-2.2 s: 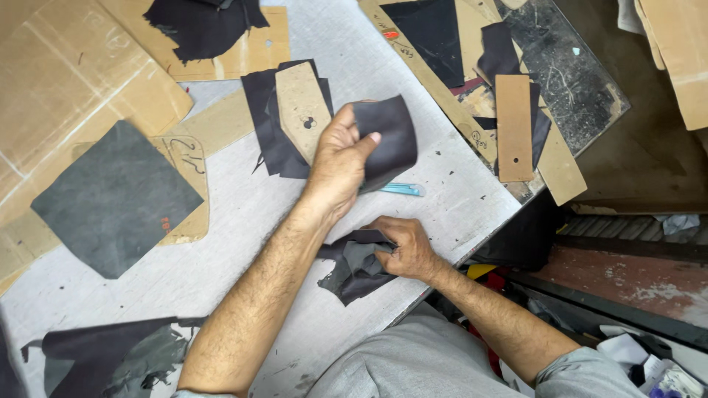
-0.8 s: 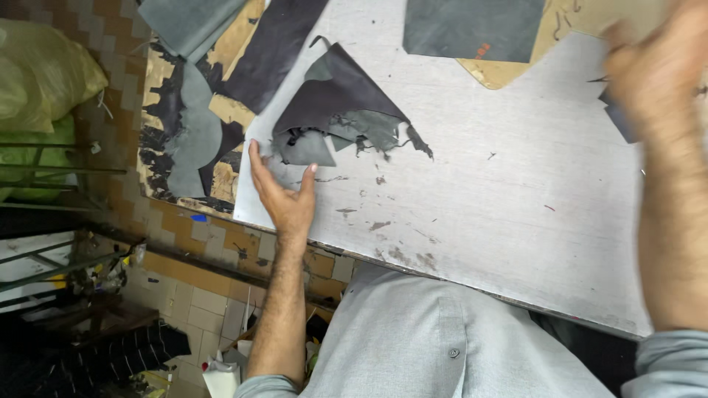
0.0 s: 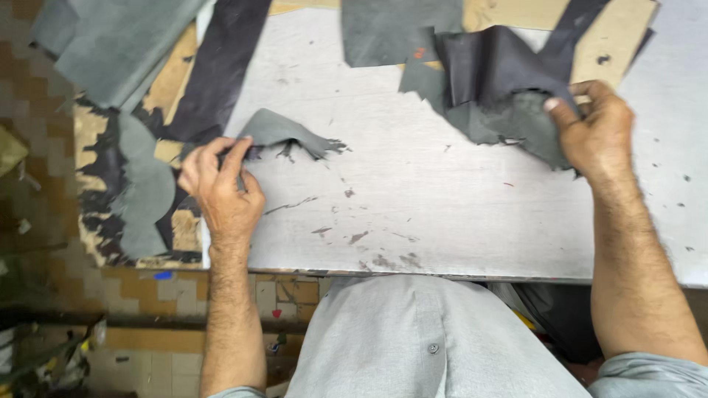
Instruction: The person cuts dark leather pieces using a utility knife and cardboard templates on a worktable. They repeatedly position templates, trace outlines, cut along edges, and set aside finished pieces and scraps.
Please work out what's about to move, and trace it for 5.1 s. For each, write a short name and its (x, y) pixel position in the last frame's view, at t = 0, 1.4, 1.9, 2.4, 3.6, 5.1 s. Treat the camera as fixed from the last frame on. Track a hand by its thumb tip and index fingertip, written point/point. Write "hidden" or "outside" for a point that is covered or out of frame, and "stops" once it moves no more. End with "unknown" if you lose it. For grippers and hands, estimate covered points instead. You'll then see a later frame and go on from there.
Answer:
large ragged dark leather piece: (503, 88) (444, 131) (429, 155) (434, 148) (431, 164) (422, 162)
ragged grey-green leather scrap: (279, 133) (298, 90) stops
left hand: (241, 173)/(247, 145) (352, 149)/(337, 131) (333, 155)/(319, 140) (350, 142)/(336, 138) (333, 171)/(314, 163) (274, 189)/(277, 177)
right hand: (558, 102)/(563, 98) (437, 259)/(425, 248) (588, 180)/(590, 156) (548, 168)/(555, 172) (492, 214)/(544, 174) (316, 259)/(315, 184)

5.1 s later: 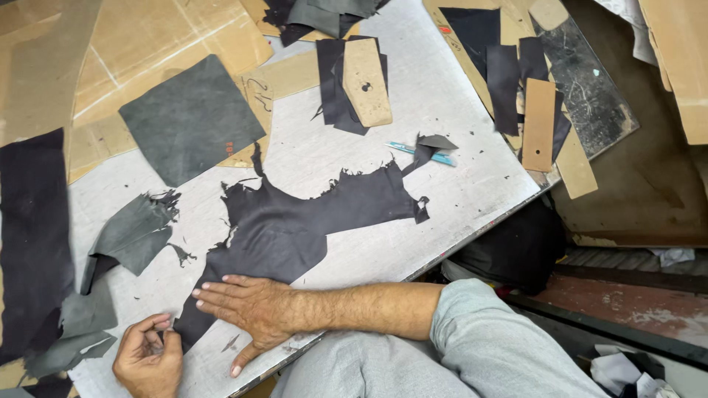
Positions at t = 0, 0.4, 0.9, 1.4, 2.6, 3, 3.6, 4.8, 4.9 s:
large ragged dark leather piece: (290, 227) (293, 225) (299, 223) (270, 213) stops
angled beige cardboard template: (366, 83) (366, 83) (366, 83) (366, 83) (366, 83) (366, 83) (369, 104) (400, 134) (390, 161)
left hand: (170, 331)/(166, 318) (166, 336)/(165, 322) (259, 289)/(237, 275) (314, 285)/(277, 252) (323, 279)/(286, 246) (340, 278)/(305, 238) (329, 274)/(281, 234) (316, 281)/(300, 237) (315, 277)/(300, 243)
right hand: (242, 374)/(204, 304) (326, 274)/(328, 201) (415, 169)/(434, 136) (470, 118)/(478, 99) unknown

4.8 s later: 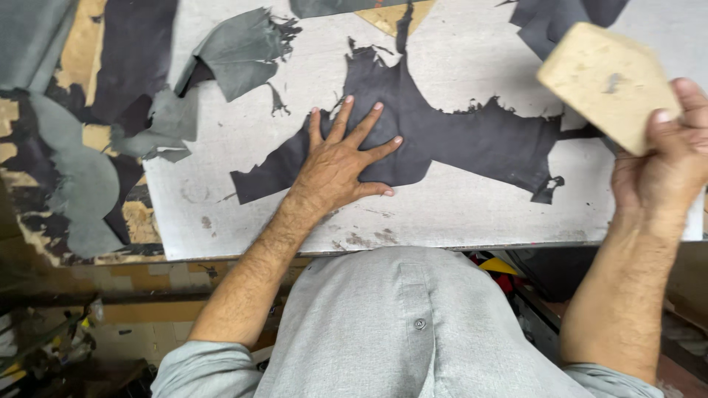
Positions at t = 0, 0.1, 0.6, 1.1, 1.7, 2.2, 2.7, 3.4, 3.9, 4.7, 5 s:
angled beige cardboard template: (608, 86) (565, 114) (485, 146) (488, 138) (486, 147) (488, 142) (487, 141) (484, 147) stops
teal utility knife: (607, 122) (607, 122) (607, 122) (607, 122) (607, 122) (607, 122) (607, 122) (607, 122) (607, 127) outside outside
left hand: (391, 199)/(398, 146) (392, 195)/(394, 151) (431, 170)/(431, 148) (429, 163)/(426, 140) (429, 165)/(432, 145) (430, 161)/(430, 142) (429, 162)/(430, 141) (426, 165)/(432, 153) (455, 182)/(470, 162) (464, 175)/(466, 163) (465, 175)/(467, 163)
right hand: (644, 112)/(655, 88) (612, 135)/(625, 112) (518, 155)/(532, 135) (557, 138)/(578, 92) (502, 189)/(519, 166) (539, 178)/(562, 149) (512, 181)/(537, 160) (509, 188)/(521, 182) (598, 158)/(607, 149) (674, 134)/(688, 92) outside

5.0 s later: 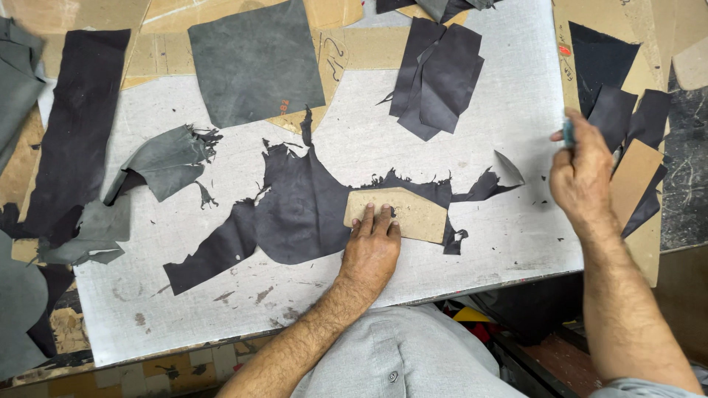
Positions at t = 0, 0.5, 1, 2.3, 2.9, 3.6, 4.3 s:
teal utility knife: (569, 133) (452, 113) (439, 129) (403, 154) (357, 143) (482, 183) hidden
stack of dark leather panels: (436, 77) (437, 72) (438, 69) (424, 110) stops
right hand: (559, 150)/(560, 117) (443, 109)/(446, 99) (435, 118)/(440, 115) (386, 193)/(371, 193) (373, 194)/(355, 197) (427, 185)/(420, 184) (477, 228)/(472, 224)

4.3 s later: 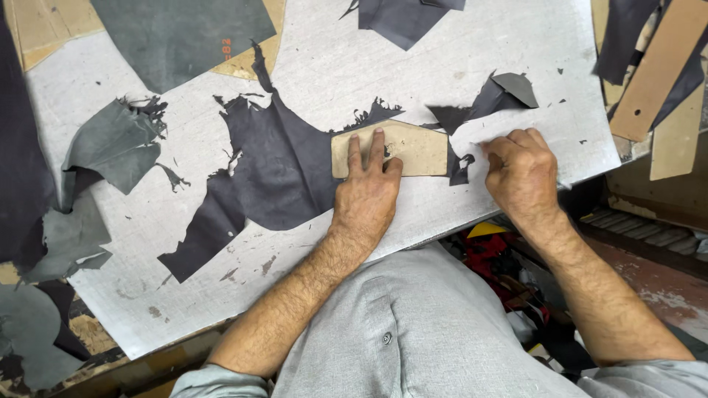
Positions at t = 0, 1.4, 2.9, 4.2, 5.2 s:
angled beige cardboard template: (389, 150) (398, 151) (389, 200) outside (408, 4)
left hand: (375, 182)/(392, 161) (369, 146)/(401, 130) (368, 207)/(362, 199) outside outside
right hand: (484, 147)/(478, 144) (348, 181)/(345, 177) outside outside (393, 2)/outside

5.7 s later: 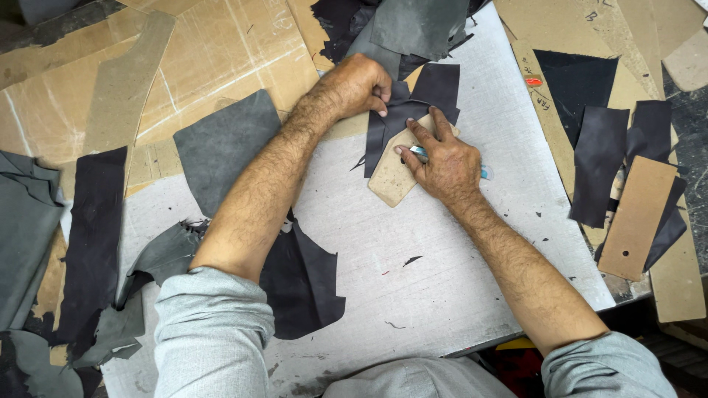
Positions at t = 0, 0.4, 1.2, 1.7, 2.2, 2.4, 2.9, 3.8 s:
large ragged dark leather piece: (304, 285) (304, 285) (251, 323) (267, 332) (358, 316) (362, 289) (364, 282) (373, 270)
teal utility knife: (423, 153) (424, 150) (325, 237) (358, 266) (454, 251) (452, 253) (446, 258) (446, 258)
rectangular tan template: (637, 218) (637, 218) (637, 218) (637, 218) (637, 218) (637, 218) (637, 218) (645, 201)
left hand: (385, 112)/(381, 102) (303, 87)/(300, 87) (210, 358)/(174, 341) (242, 336)/(222, 333) (291, 310)/(281, 309) (294, 303)/(281, 301) (287, 300)/(281, 291) (362, 351)/(347, 292)
right hand: (395, 154)/(411, 124) (398, 151)/(414, 123) (313, 251)/(321, 222) (334, 266)/(335, 247) (426, 253)/(431, 235) (404, 271)/(420, 230) (309, 391)/(312, 289) (637, 247)/(656, 237)

